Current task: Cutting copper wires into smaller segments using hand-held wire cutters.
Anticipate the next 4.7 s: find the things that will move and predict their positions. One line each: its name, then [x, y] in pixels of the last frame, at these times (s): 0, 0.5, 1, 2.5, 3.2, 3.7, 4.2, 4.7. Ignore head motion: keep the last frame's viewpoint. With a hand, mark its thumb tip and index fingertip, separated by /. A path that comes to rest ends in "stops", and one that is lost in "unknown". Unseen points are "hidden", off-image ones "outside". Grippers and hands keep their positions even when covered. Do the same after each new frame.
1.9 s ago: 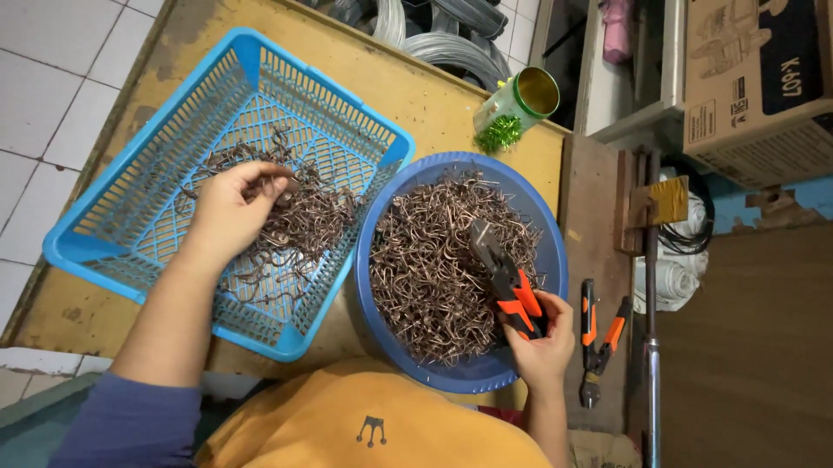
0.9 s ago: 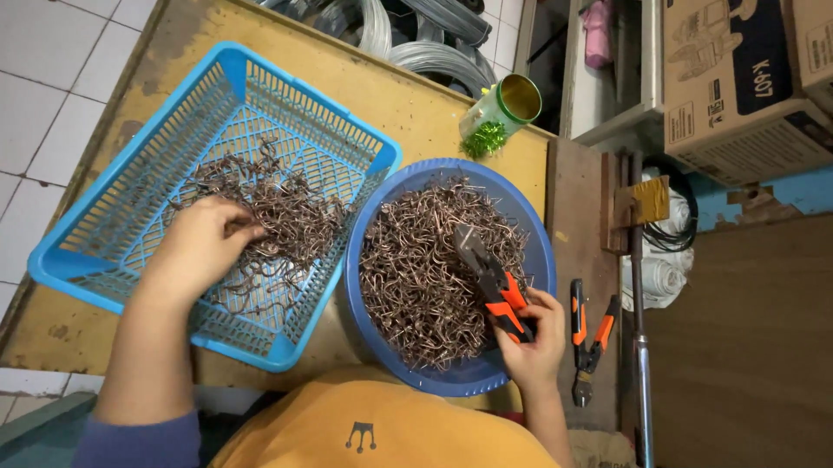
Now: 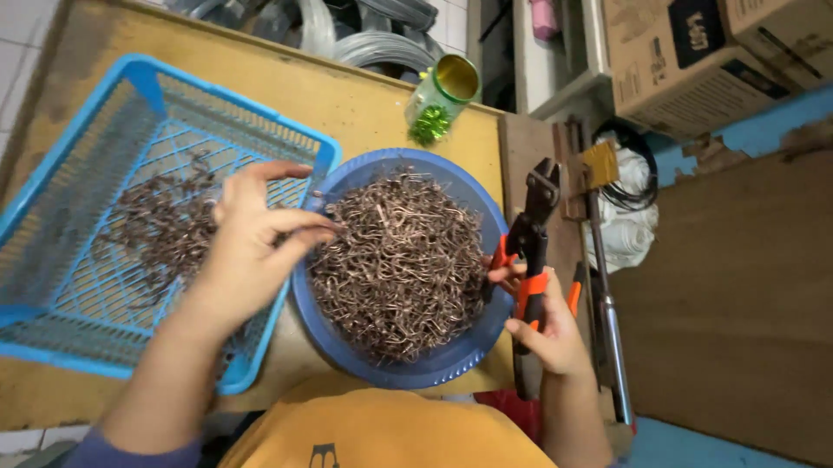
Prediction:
orange and black wire cutters: [531, 250] [471, 266] [465, 267] [458, 257] [457, 255] [451, 256] [449, 260] [454, 263]
bent copper wire piece: [331, 221] [434, 234] [439, 236] [423, 237] [418, 232] stops
left hand: [329, 238]/[333, 231] [434, 244]/[431, 240] [439, 247]/[438, 244] [426, 248]/[430, 246] [419, 241]/[422, 242] [417, 235]/[418, 235] [418, 236]/[421, 237] [421, 237]/[424, 237]
right hand: [506, 327]/[513, 270] [482, 328]/[481, 296] [478, 326]/[474, 296] [471, 310]/[484, 247] [468, 323]/[488, 249] [460, 329]/[473, 258] [471, 334]/[482, 271] [467, 329]/[493, 273]

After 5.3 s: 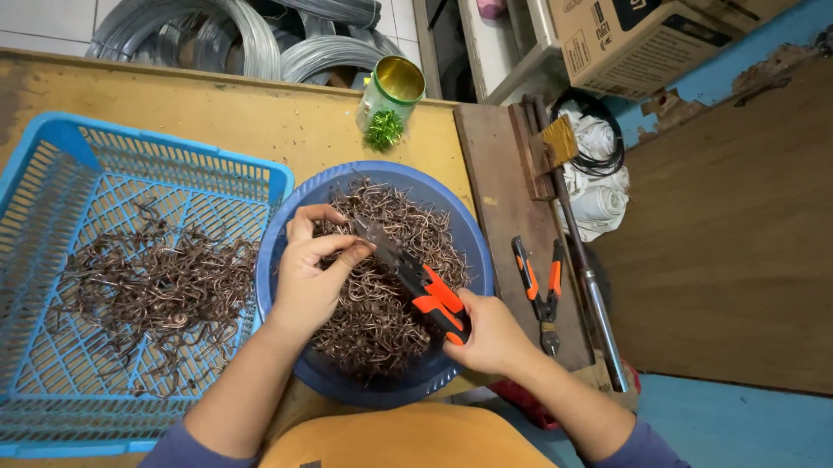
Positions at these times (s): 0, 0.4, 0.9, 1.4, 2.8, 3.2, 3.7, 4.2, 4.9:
orange and black wire cutters: [415, 277] [416, 281] [425, 265] [416, 257] [412, 260] [413, 260] [413, 256] stops
left hand: [369, 248]/[372, 249] [373, 253]/[371, 250] [356, 257]/[364, 247] [353, 270]/[366, 257] [190, 285]/[187, 266] [203, 277]/[189, 270] [190, 269]/[174, 251] [179, 266]/[192, 246] [197, 275]/[196, 265]
right hand: [447, 342]/[458, 322] [452, 343]/[454, 334] [438, 323]/[447, 288] [425, 312]/[449, 280] [423, 317]/[446, 286] [423, 317]/[446, 285] [423, 314]/[447, 283] stops

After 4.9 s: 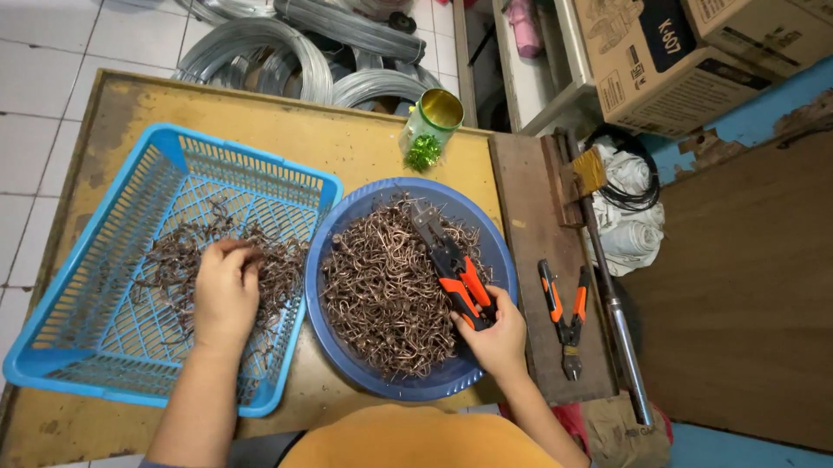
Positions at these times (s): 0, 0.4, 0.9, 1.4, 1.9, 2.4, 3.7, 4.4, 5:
orange and black wire cutters: [449, 263] [451, 265] [448, 267] [453, 268] [469, 266] [510, 266] [468, 277] stops
bent copper wire piece: hidden hidden hidden hidden [228, 264] [357, 216] [450, 245] [453, 250] [437, 245]
left hand: [258, 266]/[259, 256] [255, 261]/[256, 254] [248, 278]/[249, 272] [235, 275]/[229, 271] [226, 268]/[219, 269] [353, 225]/[362, 222] [442, 243]/[451, 247] [448, 250]/[456, 254] [430, 245]/[436, 249]
right hand: [451, 318]/[475, 293] [451, 318]/[476, 293] [453, 323]/[478, 294] [462, 321]/[475, 298] [480, 304]/[480, 300] [529, 343]/[522, 300] [478, 340]/[474, 310] [475, 334]/[473, 313] [479, 333]/[497, 290]

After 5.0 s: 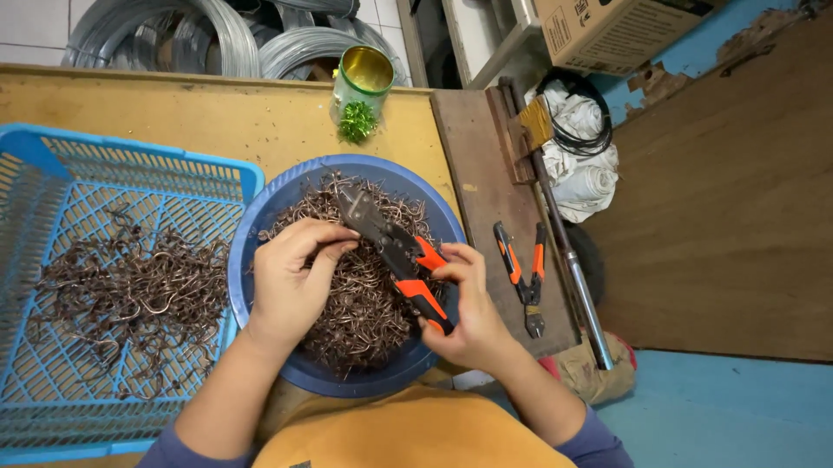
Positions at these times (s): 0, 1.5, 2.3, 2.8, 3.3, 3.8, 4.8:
orange and black wire cutters: [401, 257] [395, 260] [394, 264] [395, 263] [395, 268] [399, 268] [390, 275]
right hand: [422, 320]/[435, 272] [407, 333]/[406, 252] [412, 345]/[403, 251] [423, 335]/[419, 288] [415, 359]/[417, 299] [429, 339]/[430, 309] [417, 346]/[424, 329]

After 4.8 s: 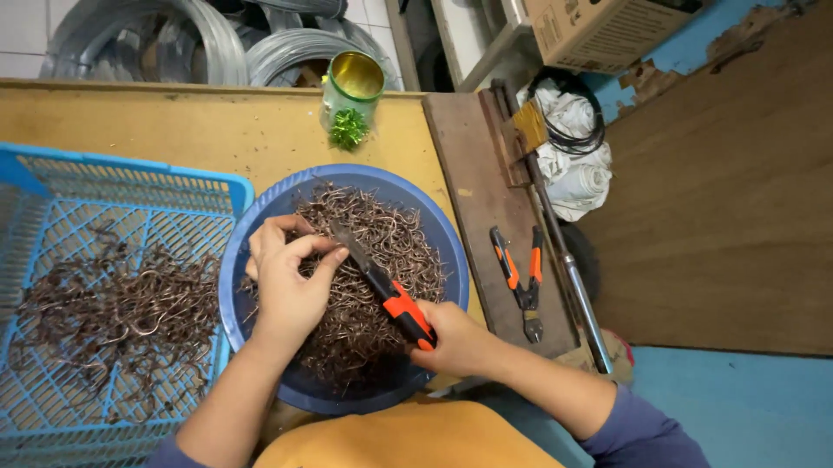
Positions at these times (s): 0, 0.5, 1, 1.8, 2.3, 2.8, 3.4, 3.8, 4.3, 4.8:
orange and black wire cutters: [383, 285] [441, 245] [459, 240] [420, 237] [424, 234] [422, 231] [423, 233] [400, 255] stops
bent copper wire piece: hidden hidden hidden hidden hidden hidden hidden [85, 293] [121, 284] [136, 295]
left hand: [347, 252]/[339, 257] [346, 301]/[351, 297] [134, 300]/[47, 254] [152, 347]/[152, 280] [106, 311]/[112, 265] [104, 315]/[106, 295] [45, 284]/[55, 274] [75, 299]/[74, 300] [117, 298]/[117, 290] [128, 310]/[123, 302]
right hand: [412, 355]/[418, 337] [422, 319]/[416, 284] [434, 296]/[435, 262] [408, 305]/[423, 269] [413, 300]/[428, 268] [418, 299]/[427, 259] [418, 301]/[429, 260] [423, 318]/[433, 261] [433, 303]/[436, 283] [429, 303]/[428, 285]

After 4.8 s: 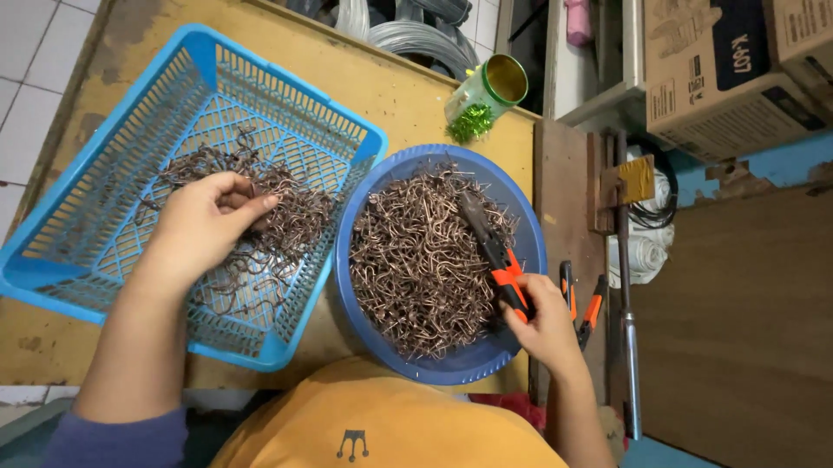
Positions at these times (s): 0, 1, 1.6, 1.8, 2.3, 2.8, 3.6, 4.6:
orange and black wire cutters: [497, 256] [512, 284] [507, 286] [502, 287] [503, 285] [503, 284] [497, 266] [497, 271]
bent copper wire piece: [275, 198] [498, 239] [496, 246] [496, 248] [498, 249] [503, 249] [495, 228] [490, 223]
left hand: [267, 207]/[259, 200] [505, 248]/[500, 244] [502, 254]/[495, 254] [502, 255]/[495, 255] [504, 257]/[495, 257] [510, 258]/[501, 257] [499, 231]/[491, 232] [496, 227]/[486, 230]
right hand: [503, 306]/[509, 290] [494, 339]/[511, 315] [494, 343]/[514, 316] [490, 342]/[509, 320] [487, 329]/[524, 274] [488, 331]/[522, 273] [499, 331]/[515, 271] [486, 356]/[503, 287]

